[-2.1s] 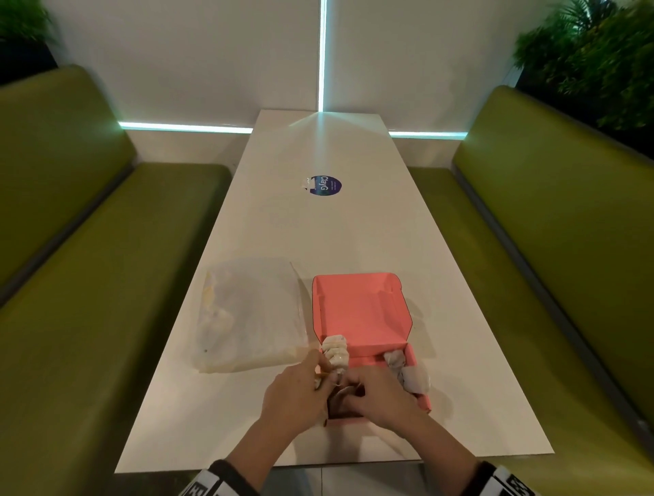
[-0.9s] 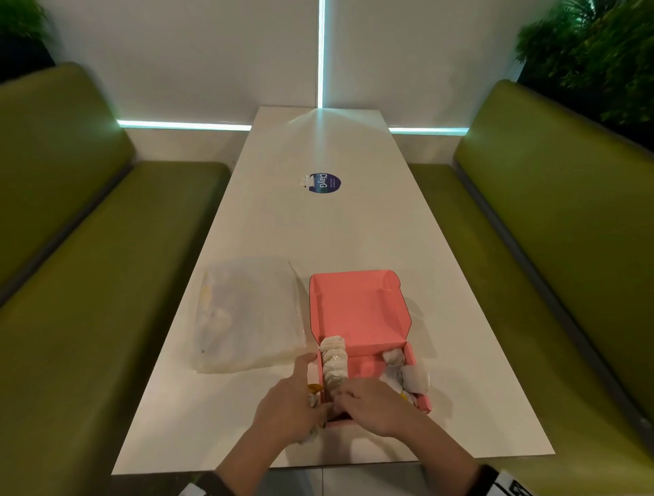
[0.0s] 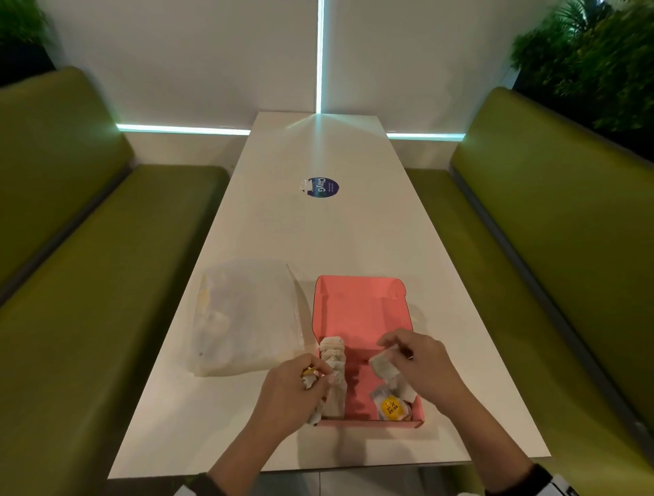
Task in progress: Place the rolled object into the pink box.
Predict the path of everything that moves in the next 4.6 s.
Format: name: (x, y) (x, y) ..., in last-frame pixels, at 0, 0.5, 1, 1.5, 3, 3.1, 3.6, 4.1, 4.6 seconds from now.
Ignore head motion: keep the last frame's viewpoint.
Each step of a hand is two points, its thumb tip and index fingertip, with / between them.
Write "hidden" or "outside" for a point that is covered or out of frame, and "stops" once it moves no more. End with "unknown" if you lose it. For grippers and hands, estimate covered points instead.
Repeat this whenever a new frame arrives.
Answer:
bunch of crumpled yellow and clear wrappers: (310, 376) (330, 368) (305, 353) (321, 365) (327, 371) (324, 371) (324, 369) (327, 375) (328, 379)
white rolled tea bag: (385, 364) (366, 364) (359, 356) (349, 372) (356, 384) (354, 383) (352, 378) (354, 369) (357, 380)
left hand: (332, 371)/(329, 374) (362, 362)/(361, 358) (330, 336)/(328, 353) (356, 368)/(354, 351) (352, 369)/(343, 386) (349, 368)/(343, 385) (349, 365)/(345, 379) (372, 376)/(357, 378) (365, 390)/(363, 381)
right hand: (394, 352)/(376, 348) (364, 363)/(355, 337) (363, 355)/(367, 369) (359, 360)/(363, 372) (360, 355)/(368, 377) (362, 357)/(363, 376) (351, 361)/(357, 372) (356, 354)/(351, 360) (353, 353)/(353, 361)

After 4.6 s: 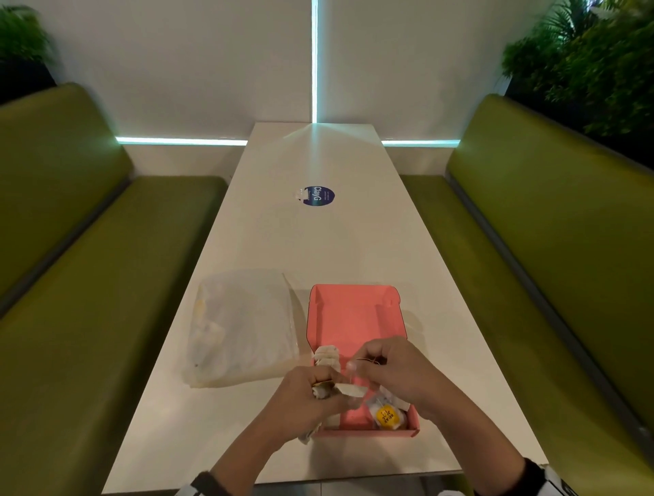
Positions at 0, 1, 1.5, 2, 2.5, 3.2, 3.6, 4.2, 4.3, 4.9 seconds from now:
bunch of crumpled yellow and clear wrappers: (321, 389) (318, 391) (316, 388) (319, 397) (314, 386) (312, 381) (308, 383) (303, 382) (306, 386) (301, 384)
white rolled tea bag: (350, 390) (347, 393) (347, 389) (345, 402) (341, 388) (341, 381) (337, 371) (335, 376) (338, 381) (328, 372)
left hand: (358, 400)/(356, 390) (356, 413)/(347, 398) (357, 413)/(345, 391) (352, 431)/(345, 400) (352, 418)/(346, 380) (351, 416)/(339, 360) (346, 392)/(340, 384) (344, 397)/(340, 386) (347, 404)/(344, 391) (337, 395)/(342, 382)
right hand: (346, 362)/(346, 371) (339, 373)/(339, 374) (337, 371)/(356, 375) (334, 385)/(362, 379) (331, 360)/(350, 365) (338, 354)/(340, 362) (332, 350)/(338, 357) (349, 378)/(344, 386) (350, 370)/(351, 383) (354, 377)/(340, 361)

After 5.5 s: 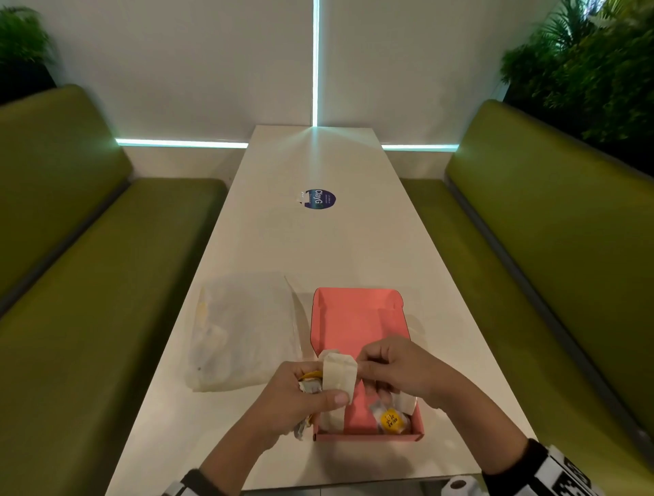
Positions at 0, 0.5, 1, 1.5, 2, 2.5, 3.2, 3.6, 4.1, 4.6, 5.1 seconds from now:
bunch of crumpled yellow and clear wrappers: (310, 384) (316, 384) (315, 393) (331, 400) (327, 399) (303, 404) (304, 411) (304, 412) (305, 407) (301, 392) (322, 384)
white rolled tea bag: (339, 376) (344, 380) (361, 404) (356, 425) (341, 428) (332, 412) stops
white rolled tea bag: (406, 404) (406, 404) (406, 404) (406, 404) (406, 404) (406, 404) (406, 404) (406, 404) (410, 389) (398, 342) (364, 387)
left hand: (353, 398)/(351, 379) (353, 399)/(348, 390) (329, 411)/(329, 396) (327, 407)/(331, 388) (336, 400)/(334, 389) (331, 415)/(311, 395) (333, 421)/(312, 405) (333, 422)/(313, 408) (326, 413)/(311, 408) (328, 376)/(313, 400) (355, 380)/(358, 363)
right hand: (352, 366)/(358, 382) (338, 361)/(345, 373) (359, 393)/(357, 396) (344, 435)/(355, 427) (335, 435)/(346, 439) (328, 400)/(334, 399) (327, 412)/(322, 415) (331, 409)/(333, 417) (412, 383)/(394, 383) (408, 330)/(401, 329) (367, 377)/(362, 376)

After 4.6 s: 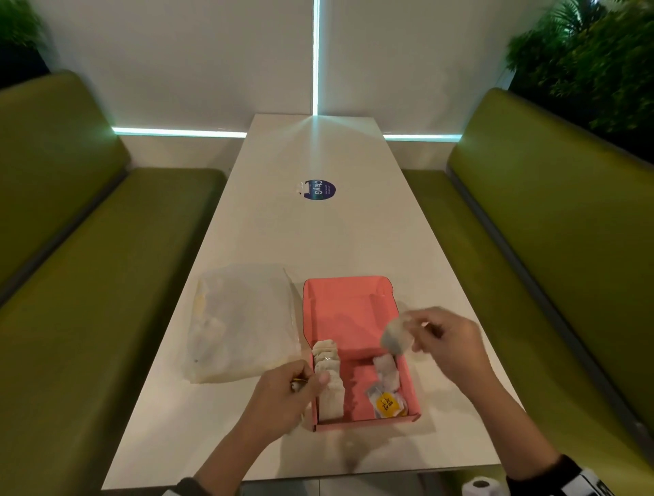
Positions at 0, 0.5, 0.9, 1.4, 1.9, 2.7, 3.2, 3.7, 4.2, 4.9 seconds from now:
bunch of crumpled yellow and clear wrappers: (298, 385) (319, 377) (323, 377) (306, 376) (307, 388) (305, 389) (307, 394) (324, 372) (307, 366) (308, 367)
white rolled tea bag: (398, 335) (361, 381) (358, 370) (362, 362) (348, 354) stops
white rolled tea bag: (384, 366) (384, 366) (384, 366) (384, 366) (384, 366) (384, 366) (386, 370) (367, 371) (396, 298) (345, 358)
left hand: (326, 369)/(310, 393) (353, 374)/(356, 356) (354, 376)/(354, 387) (336, 383)/(318, 332) (331, 400)/(315, 336) (329, 389)/(325, 376) (330, 401)/(328, 385) (356, 371)/(355, 344) (338, 354)/(333, 331) (340, 354)/(342, 359)
right hand: (408, 323)/(401, 322) (366, 370)/(360, 369) (359, 359)/(353, 357) (365, 355)/(358, 361) (346, 348)/(349, 344) (391, 357)/(390, 357) (390, 368)/(389, 363) (375, 362)/(370, 364) (379, 312)/(392, 320) (344, 399)/(330, 359)

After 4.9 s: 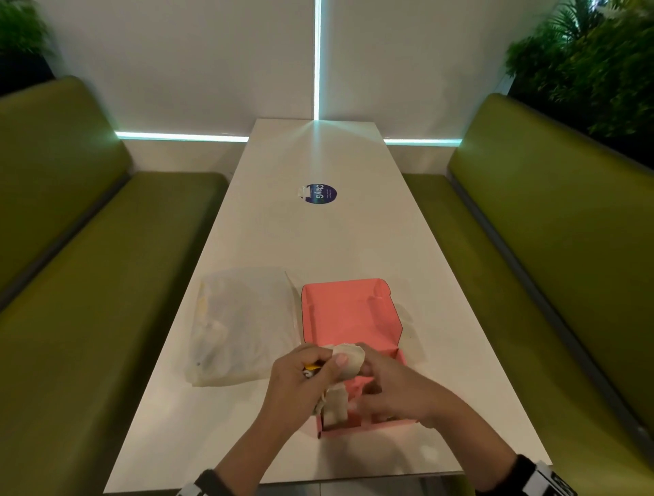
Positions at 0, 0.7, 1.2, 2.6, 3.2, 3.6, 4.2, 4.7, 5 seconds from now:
bunch of crumpled yellow and clear wrappers: (311, 370) (295, 368) (296, 376) (300, 368) (299, 365) (297, 353) (289, 351) (300, 366) (303, 375)
white rolled tea bag: (347, 360) (327, 348) (321, 343) (340, 375) (339, 373) (334, 349) (317, 337) (327, 349) (331, 357)
left hand: (342, 357)/(344, 362) (318, 343)/(329, 349) (312, 339)/(323, 350) (338, 361)/(340, 360) (340, 361)/(332, 370) (330, 338)/(329, 347) (319, 326)/(309, 361) (330, 349)/(326, 379) (336, 349)/(335, 385)
right hand: (346, 403)/(332, 362) (343, 358)/(338, 338) (354, 342)/(351, 343) (344, 383)/(322, 346) (360, 338)/(351, 342) (332, 389)/(328, 377) (332, 383)/(319, 382) (337, 355)/(328, 370) (343, 352)/(336, 367)

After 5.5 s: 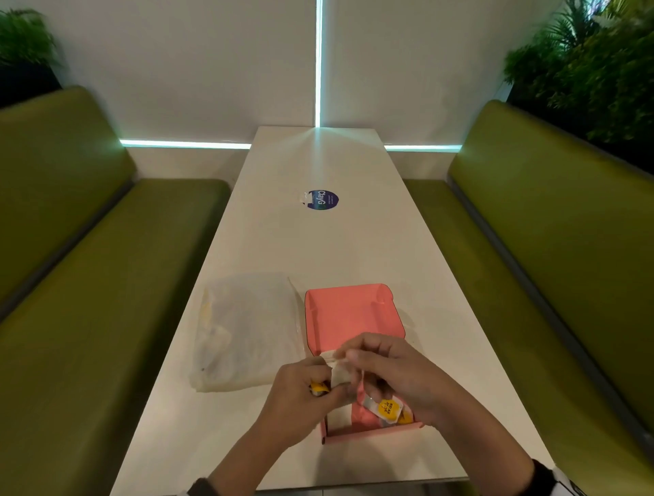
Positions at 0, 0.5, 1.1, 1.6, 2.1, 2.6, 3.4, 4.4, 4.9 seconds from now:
pink cardboard box: (358, 340) (358, 340) (358, 340) (362, 354) (368, 359) stops
bunch of crumpled yellow and clear wrappers: (319, 389) (326, 394) (317, 403) (322, 406) (326, 409) (308, 404) (314, 419) stops
white rolled tea bag: (343, 376) (339, 378) (359, 394) (359, 431) (343, 436) (337, 423) (340, 426) stops
left hand: (357, 388)/(346, 395) (343, 393)/(333, 398) (344, 412)/(338, 380) (333, 414)/(337, 385) (335, 407)/(335, 379) (342, 400)/(319, 377) (343, 428)/(317, 394) (345, 427)/(319, 396) (340, 429)/(316, 395)
right hand: (348, 352)/(336, 360) (340, 350)/(348, 390) (355, 386)/(357, 384) (343, 440)/(346, 424) (337, 442)/(335, 437) (339, 402)/(341, 383) (341, 405)/(347, 379) (340, 431)/(327, 410) (384, 404)/(382, 390)

